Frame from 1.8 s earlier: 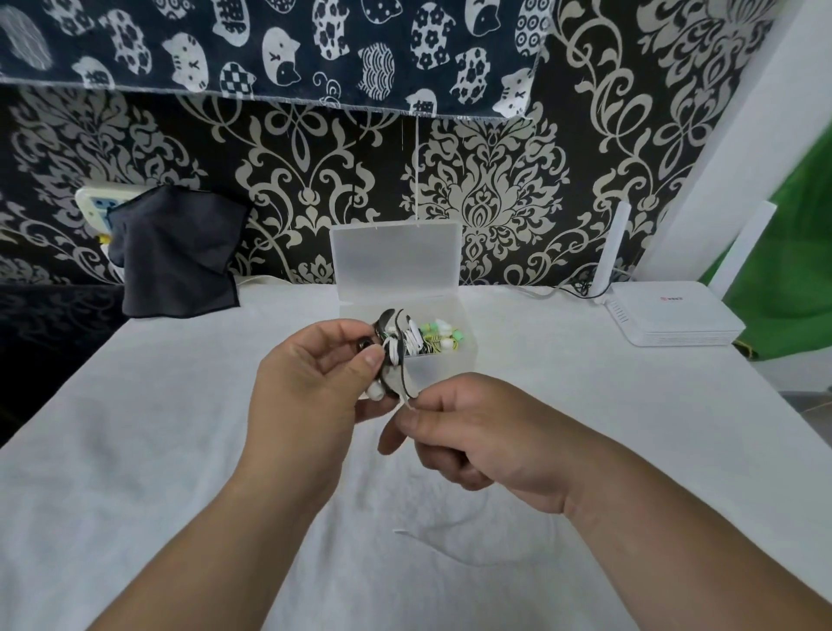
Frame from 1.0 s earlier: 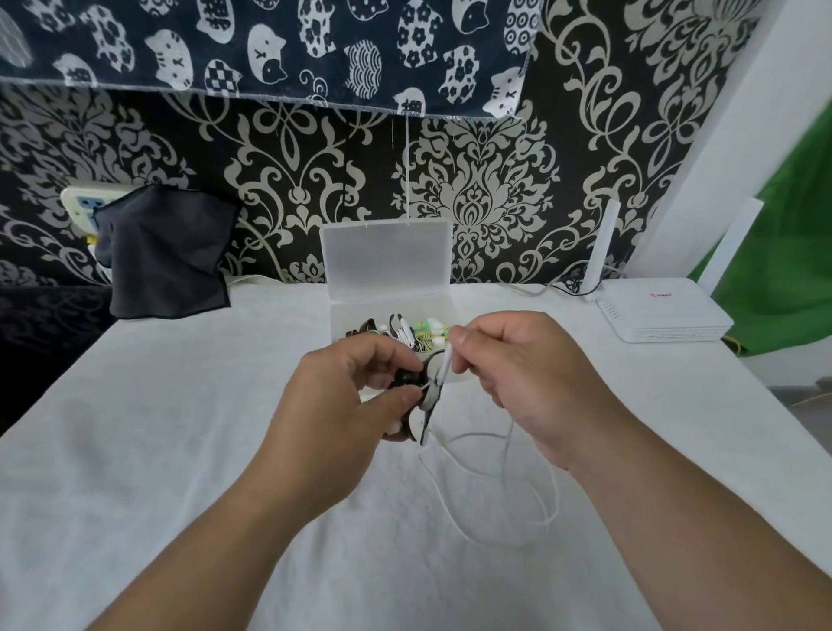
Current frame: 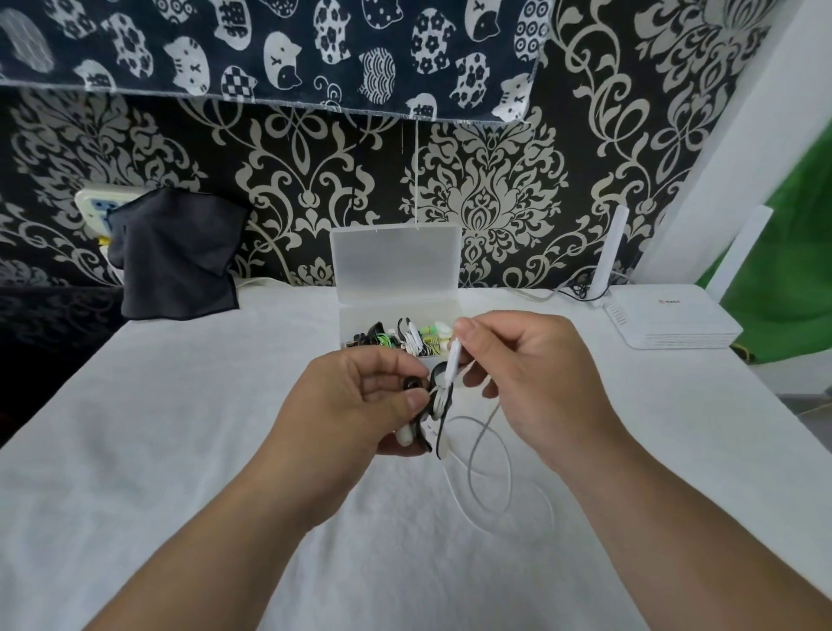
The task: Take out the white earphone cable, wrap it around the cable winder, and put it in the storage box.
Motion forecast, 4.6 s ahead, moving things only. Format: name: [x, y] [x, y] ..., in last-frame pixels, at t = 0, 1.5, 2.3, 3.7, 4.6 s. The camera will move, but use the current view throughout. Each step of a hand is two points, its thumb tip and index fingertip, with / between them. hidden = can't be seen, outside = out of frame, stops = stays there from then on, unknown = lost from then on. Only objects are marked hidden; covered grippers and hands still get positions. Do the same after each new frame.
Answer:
white earphone cable on black winder: [434, 406] [428, 394] [423, 365] [398, 352] [447, 396]
left hand: [420, 396]/[429, 382] [419, 393]/[429, 373] [409, 369]/[413, 349] [387, 355]/[381, 338] [450, 402]/[444, 375]
right hand: [458, 320]/[448, 354] [447, 362]/[463, 389] [431, 372]/[450, 393] [407, 405]/[399, 451] [474, 339]/[469, 362]

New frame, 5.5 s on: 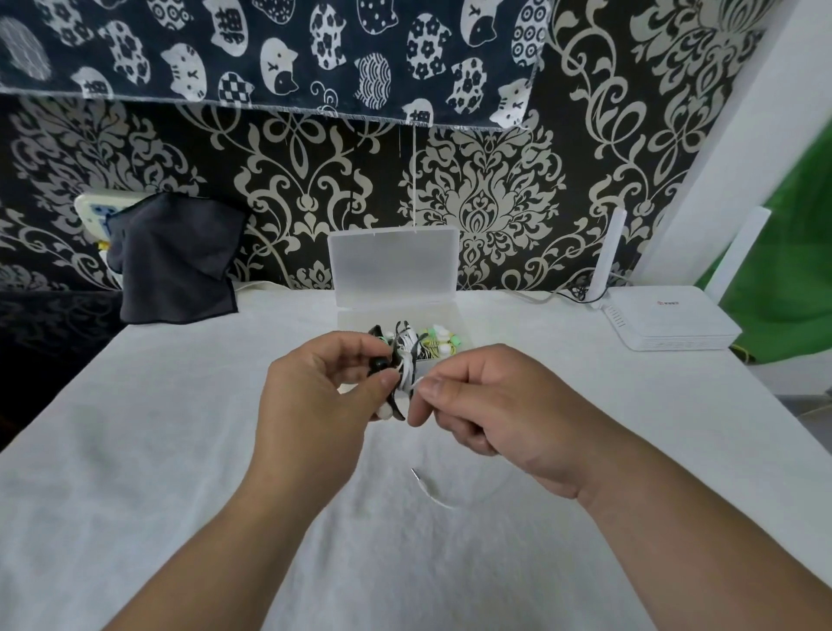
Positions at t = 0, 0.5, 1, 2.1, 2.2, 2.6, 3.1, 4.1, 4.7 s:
white earphone cable on black winder: [397, 375] [415, 398] [440, 406] [370, 345] [376, 346] [379, 346] [402, 369] [446, 403] [396, 364]
left hand: [390, 376]/[390, 355] [413, 395]/[413, 371] [435, 406]/[438, 386] [358, 342]/[358, 335] [362, 345]/[358, 334] [376, 349]/[369, 334] [396, 370]/[394, 351] [453, 414]/[441, 385] [387, 365]/[380, 346]
right hand: [422, 385]/[417, 428] [424, 380]/[430, 426] [457, 349]/[474, 373] [392, 406]/[384, 431] [400, 394]/[389, 423] [424, 394]/[408, 406] [435, 362]/[419, 394] [471, 338]/[469, 360] [409, 411]/[407, 450]

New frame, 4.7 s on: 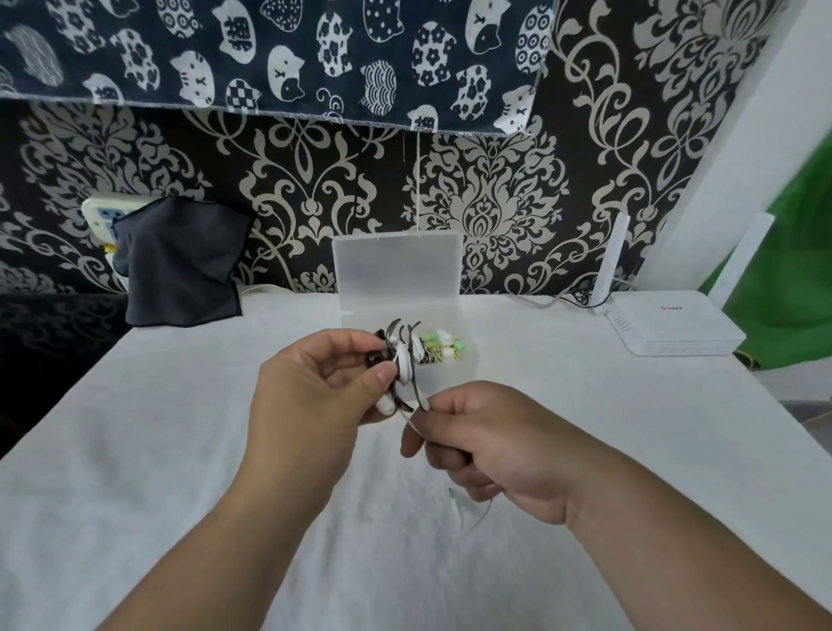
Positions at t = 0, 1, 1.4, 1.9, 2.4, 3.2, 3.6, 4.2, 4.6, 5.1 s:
white earphone cable on black winder: [400, 368] [419, 382] [454, 403] [413, 370] [401, 377] [460, 421] [457, 424] [421, 387] [416, 381] [432, 392]
left hand: [392, 369]/[385, 351] [411, 384]/[414, 362] [443, 404]/[446, 387] [407, 376]/[399, 355] [393, 379]/[392, 355] [456, 428]/[458, 402] [448, 428]/[457, 405] [433, 378]/[427, 360] [408, 393]/[412, 343] [444, 411]/[442, 363]
right hand: [413, 415]/[411, 455] [448, 358]/[442, 386] [481, 344]/[475, 363] [419, 419]/[417, 459] [427, 414]/[418, 454] [461, 386]/[452, 394] [463, 379]/[444, 400] [426, 372]/[427, 385] [439, 372]/[444, 379] [449, 364]/[456, 371]

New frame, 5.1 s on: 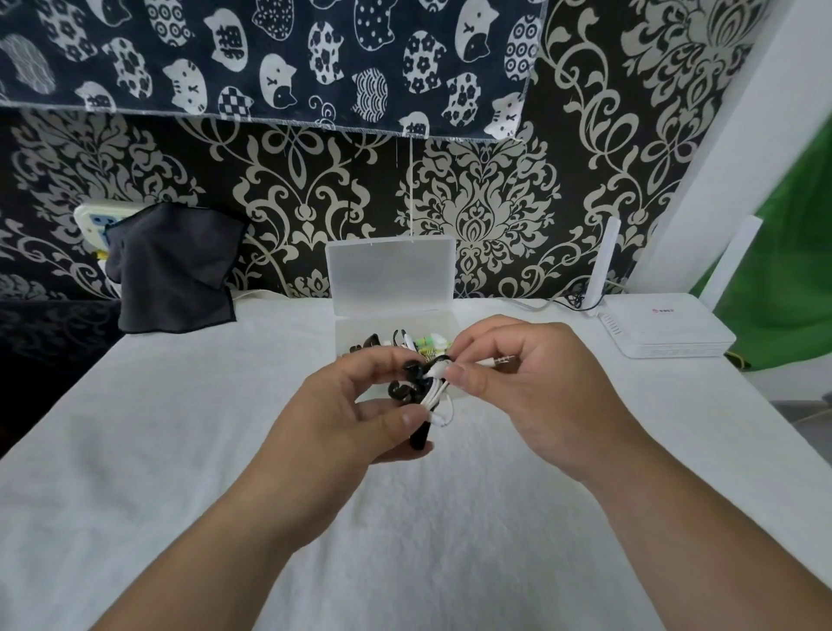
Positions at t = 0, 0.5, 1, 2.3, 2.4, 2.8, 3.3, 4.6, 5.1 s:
white earphone cable on black winder: [424, 397] [426, 410] [440, 409] [439, 411] [435, 404] [421, 419] [443, 433] [413, 386] [418, 411]
left hand: [436, 416]/[433, 368] [430, 429]/[452, 368] [432, 436]/[445, 383] [428, 432]/[452, 384] [424, 426]/[440, 380] [418, 433]/[425, 398] [435, 453]/[464, 416] [393, 385]/[405, 380] [395, 406]/[391, 388]
right hand: [440, 369]/[448, 376] [431, 374]/[431, 378] [455, 345]/[446, 378] [452, 350]/[451, 374] [457, 345]/[457, 371] [458, 340]/[455, 366] [446, 364]/[450, 390] [423, 393]/[425, 387] [422, 420]/[449, 394]

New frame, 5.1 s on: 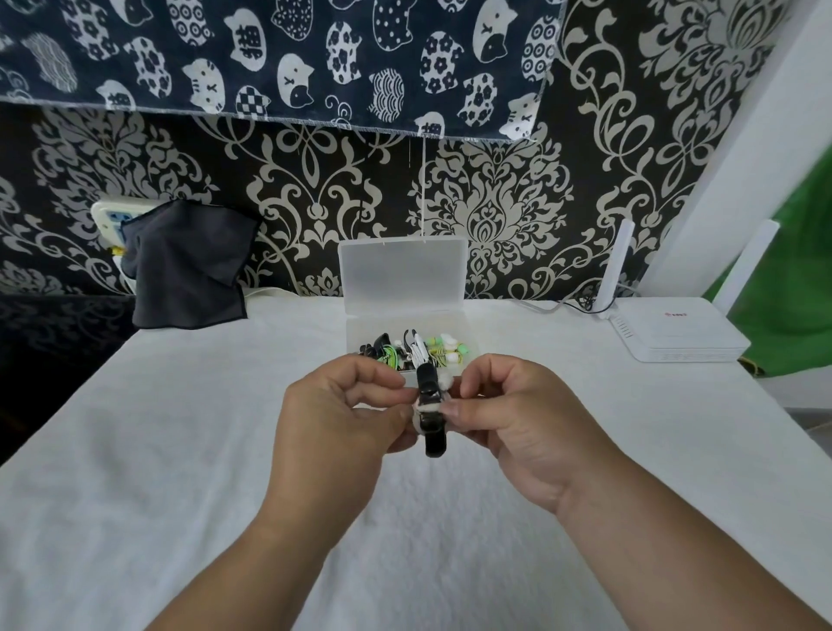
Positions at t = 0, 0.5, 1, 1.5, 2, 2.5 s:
white earphone cable on black winder: [430, 411] [437, 416] [425, 409] [446, 333] [433, 349] [437, 348]
left hand: [407, 406]/[405, 388] [419, 420]/[413, 401] [400, 412]/[424, 368] [356, 380]/[361, 343] [349, 376]/[350, 344] [354, 333]/[327, 299]
right hand: [435, 420]/[463, 395] [442, 433]/[468, 399] [426, 411]/[424, 395] [461, 348]/[437, 327] [464, 378]/[448, 387] [464, 396]/[437, 334]

